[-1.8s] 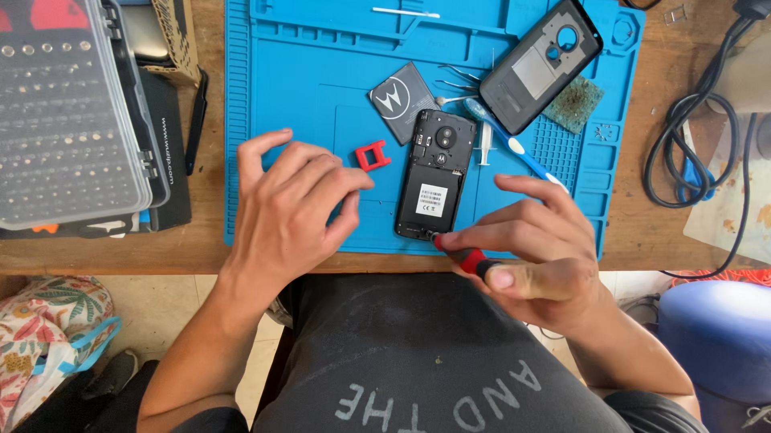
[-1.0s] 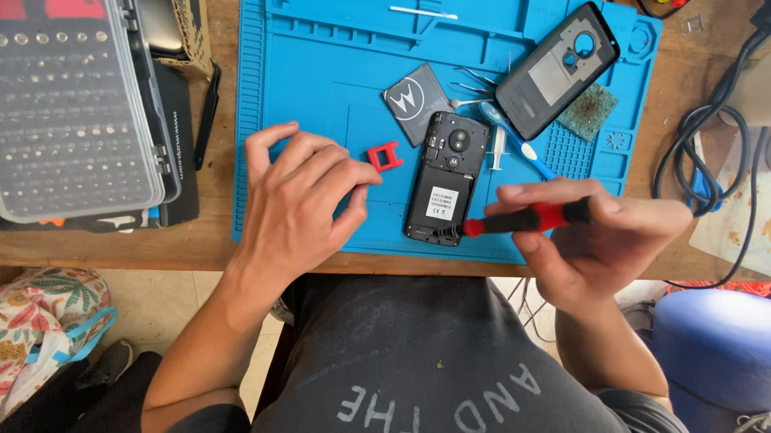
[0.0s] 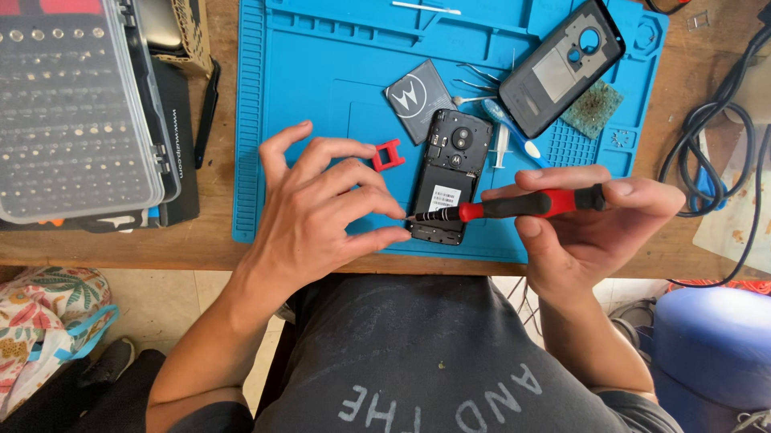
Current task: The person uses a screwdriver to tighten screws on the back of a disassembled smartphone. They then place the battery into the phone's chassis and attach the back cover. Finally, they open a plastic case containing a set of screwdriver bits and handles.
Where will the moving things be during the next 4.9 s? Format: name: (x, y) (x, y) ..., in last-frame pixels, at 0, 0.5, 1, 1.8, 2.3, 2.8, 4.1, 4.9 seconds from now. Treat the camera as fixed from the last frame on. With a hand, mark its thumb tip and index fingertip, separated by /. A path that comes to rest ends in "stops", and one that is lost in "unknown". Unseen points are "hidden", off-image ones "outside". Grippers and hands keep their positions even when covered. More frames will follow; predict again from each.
red and black screwdriver: (508, 207) (509, 212) (504, 224) (531, 243) (524, 249) (510, 260) (500, 276) (500, 256)
left hand: (418, 234)/(397, 223) (411, 219)/(394, 225) (410, 214)/(391, 225) (410, 240)/(407, 221) (407, 225)/(407, 216) (407, 225)/(409, 212) (369, 207)/(382, 219) (366, 180)/(365, 208)
right hand: (533, 225)/(611, 204) (529, 225)/(612, 210) (520, 240)/(605, 236) (544, 261)/(621, 262) (534, 266)/(604, 270) (512, 283)/(581, 282) (489, 287)/(528, 306) (497, 275)/(543, 282)

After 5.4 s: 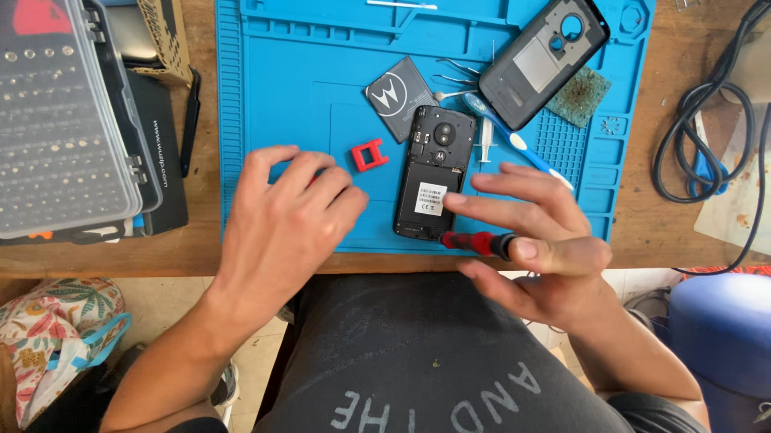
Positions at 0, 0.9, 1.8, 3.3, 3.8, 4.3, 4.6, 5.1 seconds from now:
red and black screwdriver: (477, 243) (496, 244) (473, 211) (454, 206) (452, 212) (451, 221) (471, 221) (458, 223)
left hand: (328, 177)/(339, 217) (348, 180)/(349, 213) (317, 195)/(323, 209) (356, 216)/(345, 222) (362, 216)/(348, 224) (366, 217)/(352, 226) (353, 235)/(350, 236) (354, 233)/(345, 239)
right hand: (467, 272)/(520, 257) (498, 262)/(547, 254) (483, 223)/(554, 208) (481, 218)/(552, 201) (478, 223)/(550, 204) (464, 241)/(544, 213) (501, 240)/(574, 210) (485, 239)/(558, 213)

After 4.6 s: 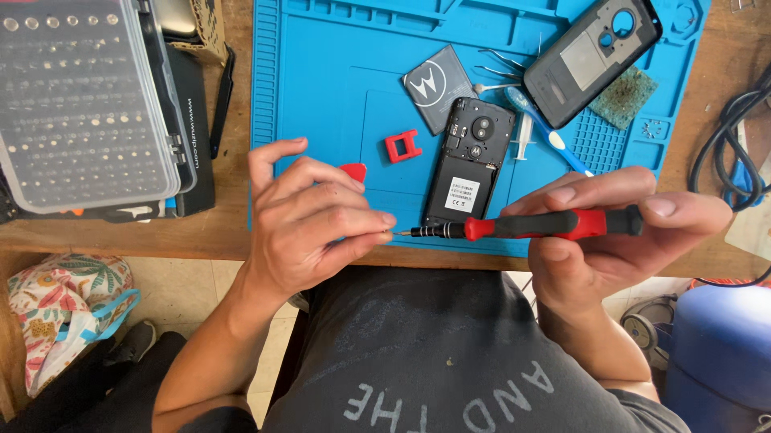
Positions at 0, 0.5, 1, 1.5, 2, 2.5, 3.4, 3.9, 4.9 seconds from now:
red and black screwdriver: (525, 225) (510, 226) (515, 231) (510, 232) (509, 232) (506, 237) (531, 228) (533, 225) (561, 218)
left hand: (394, 231)/(388, 231) (394, 229)/(383, 234) (395, 223)/(383, 233) (397, 222)/(383, 233) (396, 221)/(383, 232) (398, 214)/(384, 231) (422, 224)/(407, 229) (411, 217)/(398, 231) (387, 217)/(372, 240)
right hand: (559, 247)/(643, 220) (538, 244)/(624, 223) (541, 251)/(632, 235) (532, 252)/(627, 237) (531, 253)/(622, 234) (518, 259)/(621, 242) (556, 248)/(642, 221) (564, 243)/(650, 224) (599, 235)/(690, 214)

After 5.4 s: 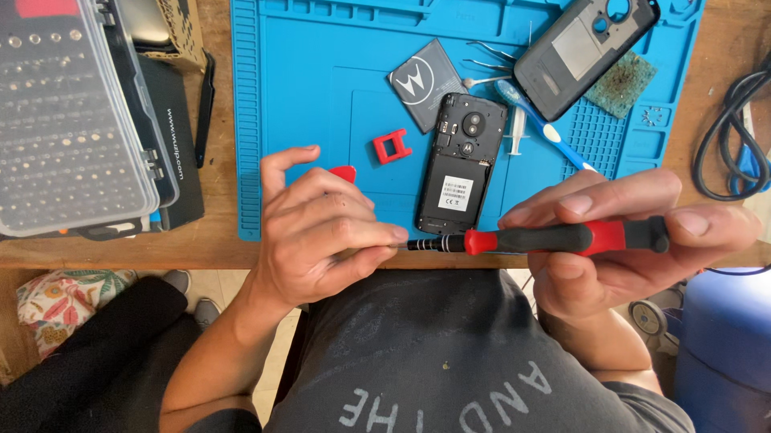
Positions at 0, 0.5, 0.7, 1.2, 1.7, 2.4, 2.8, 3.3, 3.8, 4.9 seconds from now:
red and black screwdriver: (536, 239) (533, 242) (530, 251) (536, 240) (524, 246) (497, 259) (477, 262) (479, 276) (458, 281) (470, 274)
left hand: (394, 246)/(403, 242) (398, 240)/(401, 243) (405, 240)/(407, 240) (414, 253)/(409, 220) (415, 225)/(420, 225) (411, 220)/(418, 223) (399, 209)/(400, 216) (360, 199)/(366, 203) (356, 198)/(364, 202) (368, 192)/(370, 196)
right hand: (567, 258)/(668, 231) (560, 256)/(663, 238) (551, 276)/(661, 266) (559, 261)/(677, 245) (541, 271)/(601, 266) (504, 284)/(558, 289) (466, 294)/(511, 286) (451, 273)/(498, 274) (486, 312)/(486, 295) (467, 281)/(489, 279)

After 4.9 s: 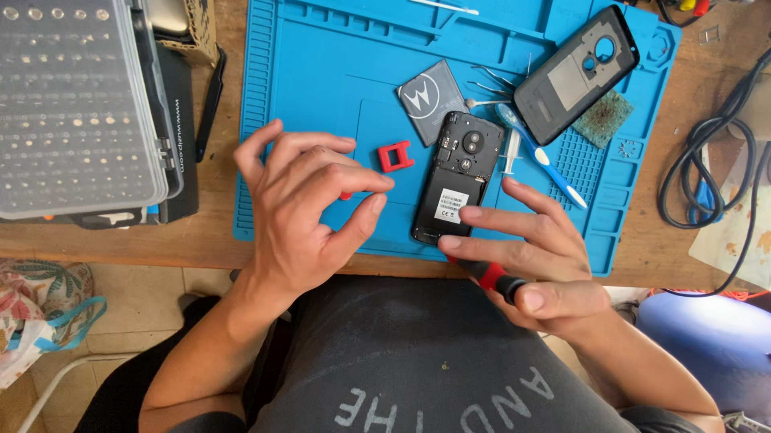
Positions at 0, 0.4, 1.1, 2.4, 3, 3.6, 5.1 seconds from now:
red and black screwdriver: (488, 275) (492, 273) (502, 279) (739, 246) (625, 159) (616, 176) (616, 176)
black phone back cover: (576, 75) (576, 75) (576, 75) (600, 77) (530, 25) (335, 106) (325, 96)
Motorola phone battery: (431, 101) (431, 101) (431, 101) (431, 101) (431, 101) (427, 98) (406, 98)
left hand: (383, 194)/(383, 198) (381, 193)/(380, 197) (390, 193)/(390, 197) (582, 129)/(594, 52) (575, 24)/(570, 29) (370, 155)/(413, 161) (340, 162)/(370, 150)
right hand: (472, 285)/(499, 282) (463, 277)/(473, 258) (470, 306)/(529, 302) (722, 250)/(757, 246) (613, 192)/(596, 173) (466, 161)/(489, 111) (399, 125)/(411, 101)

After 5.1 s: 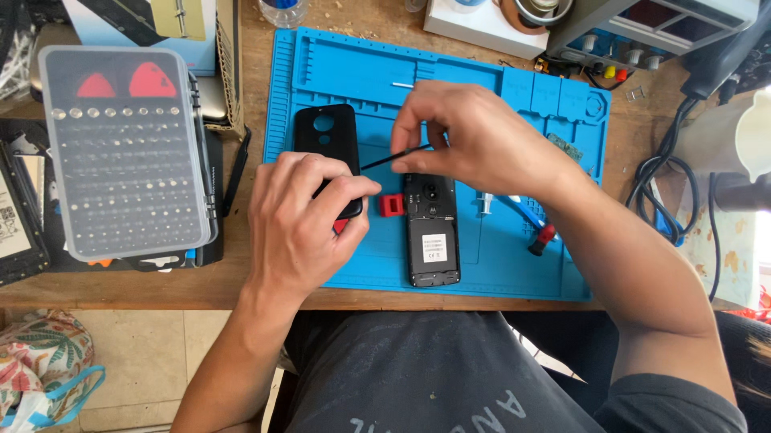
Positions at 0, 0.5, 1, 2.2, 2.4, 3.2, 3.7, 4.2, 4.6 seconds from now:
Motorola phone battery: (398, 156) (453, 232) (450, 252) (469, 259) (445, 247) (440, 242) stops
black smartphone chassis: (431, 226) (431, 226) (431, 226) (431, 226) (436, 224) (440, 220) (444, 220) (450, 221) (450, 221)
left hand: (349, 205)/(372, 193) (434, 265)/(412, 210) (461, 257)/(453, 250) (456, 259)/(450, 205) (459, 291)/(453, 209) (450, 265)/(441, 212) (440, 268)/(443, 210) (401, 224)/(393, 174) (375, 211)/(362, 146)
right hand: (393, 174)/(401, 157) (499, 259)/(510, 265) (473, 270)/(488, 280) (492, 287)/(481, 268) (456, 272)/(451, 264) (449, 272)/(456, 248) (453, 272)/(458, 240) (465, 263)/(465, 238) (463, 252)/(465, 242)

